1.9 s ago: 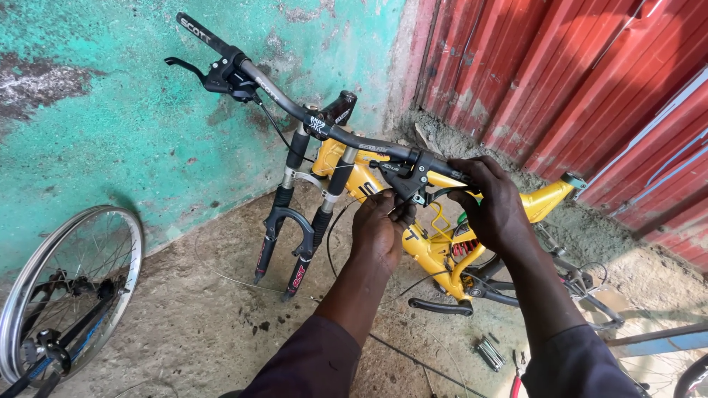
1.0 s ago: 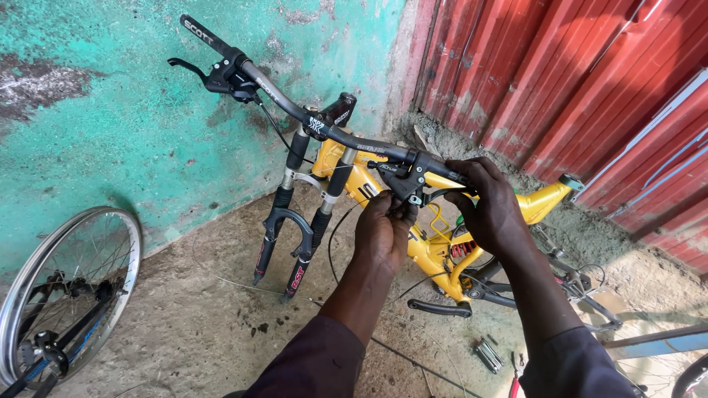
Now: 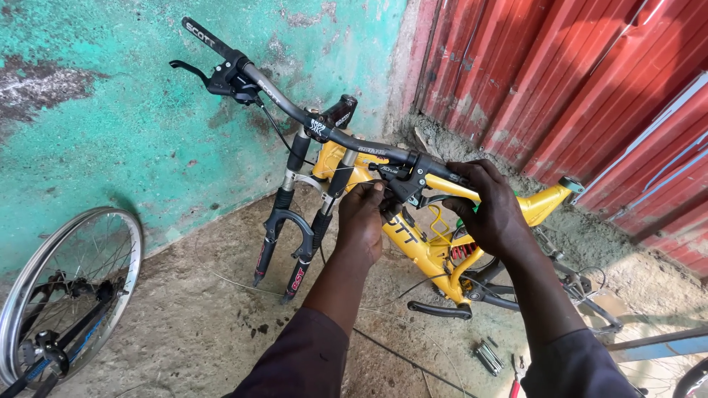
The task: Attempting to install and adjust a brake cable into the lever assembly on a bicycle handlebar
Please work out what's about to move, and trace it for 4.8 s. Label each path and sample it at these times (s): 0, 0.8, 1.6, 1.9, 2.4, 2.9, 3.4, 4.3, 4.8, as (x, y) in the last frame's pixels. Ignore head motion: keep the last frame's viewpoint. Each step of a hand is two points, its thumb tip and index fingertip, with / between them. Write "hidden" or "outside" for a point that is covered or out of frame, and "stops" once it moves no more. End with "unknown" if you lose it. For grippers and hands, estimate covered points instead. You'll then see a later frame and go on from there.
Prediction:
black brake cable housing: (324, 260) (322, 260) (336, 285) (335, 287) (334, 279) (339, 287) (325, 288) (340, 261) (395, 215)
left hand: (378, 184)/(384, 186) (380, 175)/(381, 181) (345, 158)/(349, 164) (344, 163)/(351, 169) (341, 178)/(353, 187) (347, 180)/(345, 171) (334, 165)/(334, 166) (291, 145)/(293, 145) (286, 142)/(302, 143)
right hand: (439, 204)/(447, 167) (437, 208)/(447, 170) (410, 226)/(431, 164) (407, 225)/(431, 162) (405, 223)/(429, 161) (403, 225)/(427, 164) (403, 225)/(428, 163) (423, 209)/(416, 215) (390, 249)/(408, 223)

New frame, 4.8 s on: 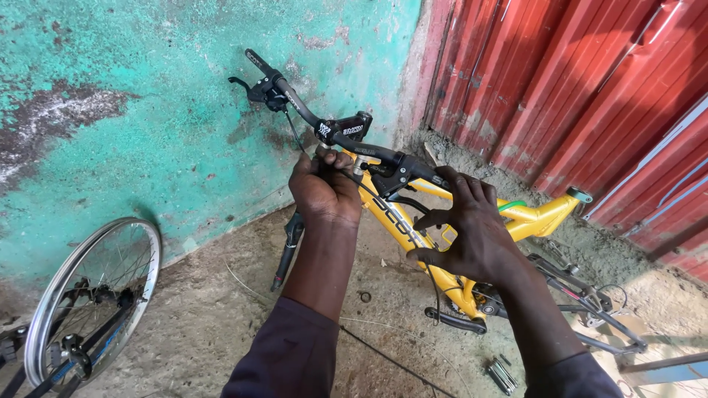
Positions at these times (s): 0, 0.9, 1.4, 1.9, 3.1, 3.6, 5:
yellow Scott bicycle frame with handlebar: (412, 234) (404, 235) (404, 233) (397, 231) (400, 238) (396, 239) (409, 251)
black brake cable housing: (407, 224) (406, 200) (341, 215) (282, 207) (251, 196) (314, 266) (368, 312)
left hand: (303, 155)/(318, 156) (447, 312)/(434, 304) (416, 271)/(425, 277) (390, 240)/(397, 240) (305, 219)/(327, 219) (289, 215)/(296, 221) (362, 183)/(376, 196)
right hand: (403, 257)/(420, 232) (410, 231)/(416, 224) (409, 264)/(416, 229) (426, 256)/(418, 241) (430, 235)/(437, 237) (432, 243)/(439, 236) (428, 243)/(436, 239)

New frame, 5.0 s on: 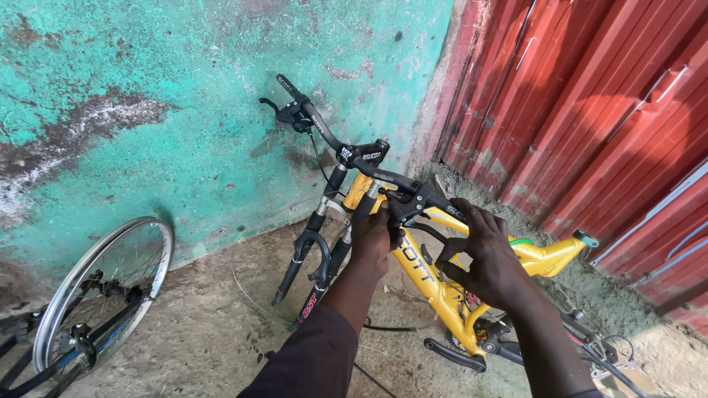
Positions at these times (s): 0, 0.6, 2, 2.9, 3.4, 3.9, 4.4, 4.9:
yellow Scott bicycle frame with handlebar: (420, 271) (414, 260) (416, 260) (417, 260) (417, 260) (421, 264) (418, 253) (418, 253)
black brake cable housing: (374, 327) (307, 273) (297, 253) (293, 245) (314, 261) (379, 290) (407, 279) (387, 279)
left hand: (380, 203)/(392, 217) (380, 188)/(384, 198) (369, 184)/(381, 190) (379, 190)/(384, 196) (378, 194)/(386, 202) (369, 197)/(389, 220) (461, 297)/(472, 333) (470, 322)/(469, 342)

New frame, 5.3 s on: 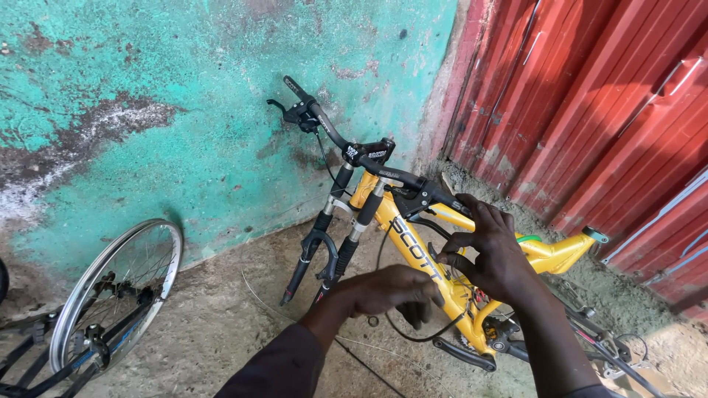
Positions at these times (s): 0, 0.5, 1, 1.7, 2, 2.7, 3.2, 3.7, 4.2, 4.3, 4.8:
yellow Scott bicycle frame with handlebar: (420, 252) (424, 255) (427, 260) (428, 260) (425, 256) (421, 254) (421, 253) (427, 260) (434, 263) (432, 263) (424, 257)
black brake cable housing: (391, 321) (397, 292) (418, 286) (394, 286) (360, 311) (366, 320) (350, 326) (427, 327) stops
left hand: (436, 286)/(433, 306) (374, 216)/(383, 217) (385, 195)/(377, 219) (378, 199)/(388, 210) (388, 203)/(394, 205) (388, 198)/(395, 202) (389, 197)/(389, 200) stops
right hand: (439, 258)/(451, 256) (439, 268)/(445, 257) (443, 274)/(449, 252) (436, 278)/(443, 253) (436, 280)/(446, 256) (438, 287)/(449, 262) (438, 303)/(449, 257) (439, 263)/(453, 232) (465, 247)/(466, 233) (463, 246)/(465, 233) (469, 240)/(467, 233)

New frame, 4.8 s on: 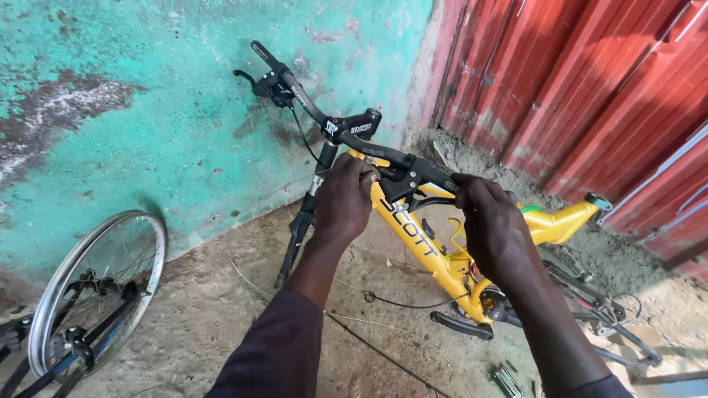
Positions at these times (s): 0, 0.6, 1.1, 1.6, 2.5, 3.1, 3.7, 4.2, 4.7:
left hand: (373, 175)/(372, 178) (364, 178)/(372, 174) (364, 183)/(363, 182) (331, 187)/(321, 191) (382, 173)/(382, 181) (372, 173)/(381, 178) (375, 170)/(380, 180) (377, 170)/(373, 169) (383, 171)/(385, 172)

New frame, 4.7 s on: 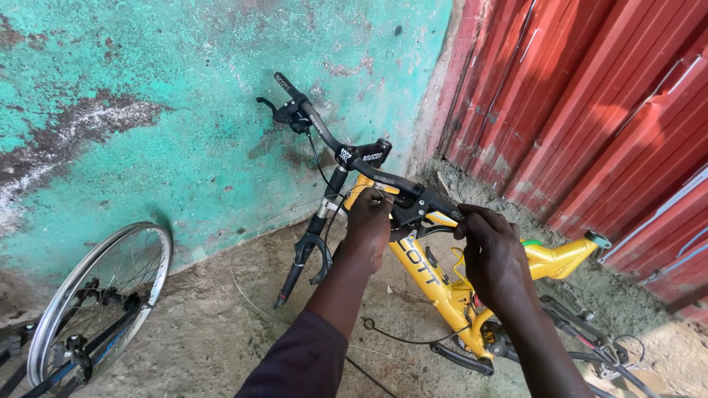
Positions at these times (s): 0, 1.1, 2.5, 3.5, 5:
yellow Scott bicycle frame with handlebar: (423, 265) (418, 265) (438, 243) (415, 263) (432, 249)
left hand: (390, 197)/(391, 198) (390, 221)/(390, 222) (346, 230)/(348, 231) (355, 238)/(350, 234) (384, 230)/(371, 231)
right hand: (466, 234)/(462, 241) (468, 233)/(461, 240) (401, 292)/(408, 270) (468, 251)/(469, 265) (514, 214)/(492, 235)

